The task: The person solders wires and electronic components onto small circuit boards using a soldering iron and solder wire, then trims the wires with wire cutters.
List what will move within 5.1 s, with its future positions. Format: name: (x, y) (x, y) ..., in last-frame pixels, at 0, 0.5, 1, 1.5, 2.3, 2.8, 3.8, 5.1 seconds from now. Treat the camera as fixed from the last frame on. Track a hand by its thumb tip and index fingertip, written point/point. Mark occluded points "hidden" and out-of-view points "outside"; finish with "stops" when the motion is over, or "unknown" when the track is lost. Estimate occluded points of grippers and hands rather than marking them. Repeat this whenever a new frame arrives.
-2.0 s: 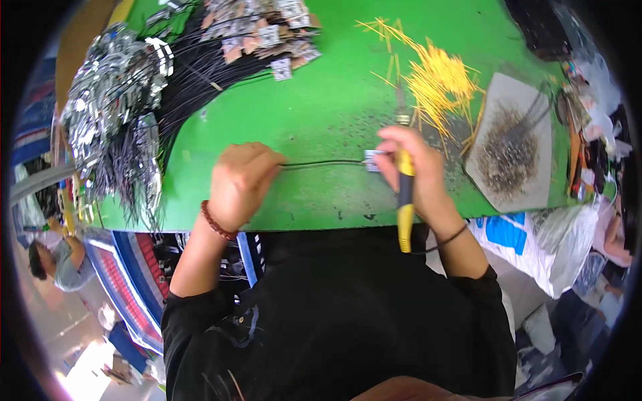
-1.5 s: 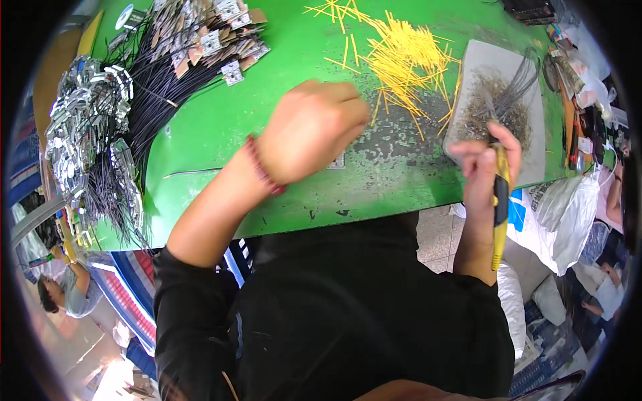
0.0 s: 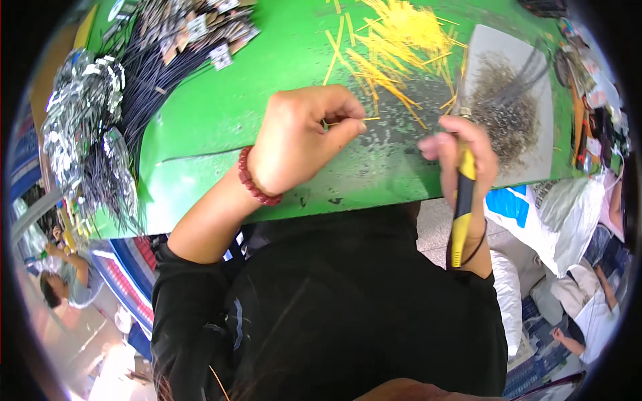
yellow and black soldering iron: (466, 165) (399, 174) (418, 188) (408, 194) (471, 168) (443, 182) (407, 187) (398, 156)
short yellow wire: (365, 119) (319, 159) (311, 148) (310, 147) (297, 157) stops
short yellow wire: hidden hidden hidden hidden hidden (310, 157) (314, 151) (297, 164)
left hand: (357, 125)/(354, 119) (314, 160)/(312, 156) (311, 150)/(307, 149) (310, 150)/(306, 150) (335, 62)/(326, 59) (308, 155)/(306, 150) (312, 151)/(307, 154) (60, 101)/(63, 92)
right hand: (437, 136)/(445, 115) (364, 163)/(363, 127) (387, 179)/(400, 162) (376, 186)/(391, 167) (449, 154)/(461, 138) (419, 176)/(425, 159) (375, 187)/(391, 167) (369, 138)/(370, 114)

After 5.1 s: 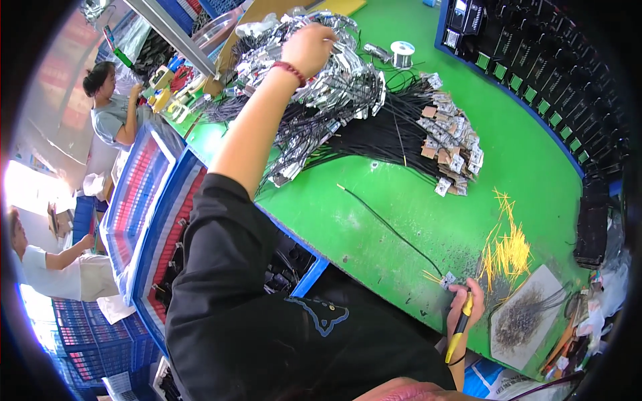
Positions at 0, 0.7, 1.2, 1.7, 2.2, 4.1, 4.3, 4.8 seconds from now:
yellow and black soldering iron: (466, 309) (468, 302) (555, 311) (521, 319) (503, 300) (473, 311) (470, 307) (471, 313)
silver component with black wires: hidden (332, 33) (568, 156) (532, 245) (471, 152) (383, 188) stops
left hand: (328, 42)/(333, 40) (316, 38)/(313, 31) (539, 125)/(554, 120) (511, 246)/(510, 237) (463, 175)/(461, 167) (443, 274)/(447, 271) (447, 283)/(452, 280) (446, 282)/(448, 279)
right hand: (461, 290)/(469, 279) (460, 285)/(466, 275) (545, 277)/(567, 276) (508, 287)/(533, 286) (499, 281)/(505, 273) (460, 290)/(480, 282) (454, 288)/(473, 278) (456, 292)/(476, 285)

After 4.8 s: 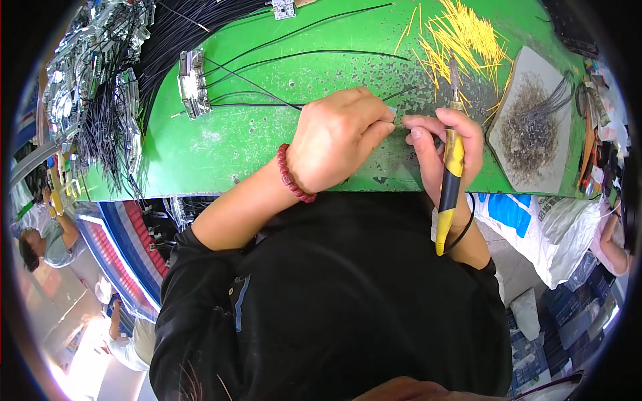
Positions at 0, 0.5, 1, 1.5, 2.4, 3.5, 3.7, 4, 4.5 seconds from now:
yellow and black soldering iron: (453, 155) (449, 152) (545, 208) (551, 191) (486, 177) (480, 177) (480, 175) (477, 174) (484, 177)
silver component with black wires: (194, 83) (198, 82) (216, 78) (231, 74) (206, 85) stops
right hand: (412, 131)/(437, 109) (415, 124)/(431, 103) (548, 187)/(540, 164) (545, 165)/(549, 163) (464, 164)/(471, 154) (457, 159)/(466, 153) (455, 161)/(465, 153) (451, 156)/(463, 150) (467, 161)/(474, 154)

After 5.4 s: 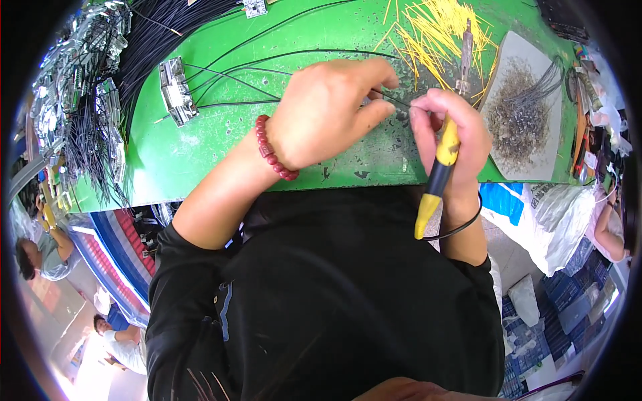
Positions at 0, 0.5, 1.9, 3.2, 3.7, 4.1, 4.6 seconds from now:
yellow and black soldering iron: (449, 142) (464, 155) (465, 136) (468, 161) (466, 158) (467, 158) (476, 162)
left hand: (384, 102)/(379, 94) (380, 113)/(379, 110) (368, 111)/(366, 109) (366, 106)/(363, 107) (365, 104)/(362, 105) (367, 104)/(361, 106) (367, 98)/(366, 91)
right hand: (411, 110)/(426, 92) (416, 127)/(453, 106) (441, 107)/(444, 80) (439, 148)/(448, 136) (438, 146)/(446, 134) (439, 140)/(447, 133) (462, 145)/(469, 128)

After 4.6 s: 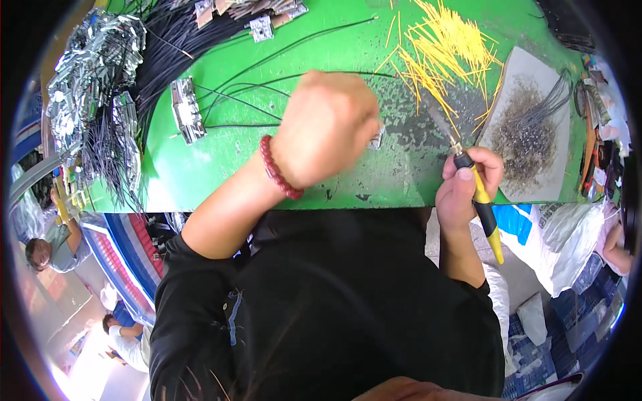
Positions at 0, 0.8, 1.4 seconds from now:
yellow and black soldering iron: (475, 186) (472, 176) (454, 139)
left hand: (369, 123)/(367, 116) (345, 34)/(336, 34) (376, 139)/(374, 132)
right hand: (462, 170)/(471, 151) (454, 160)/(461, 134) (406, 107)/(420, 84)

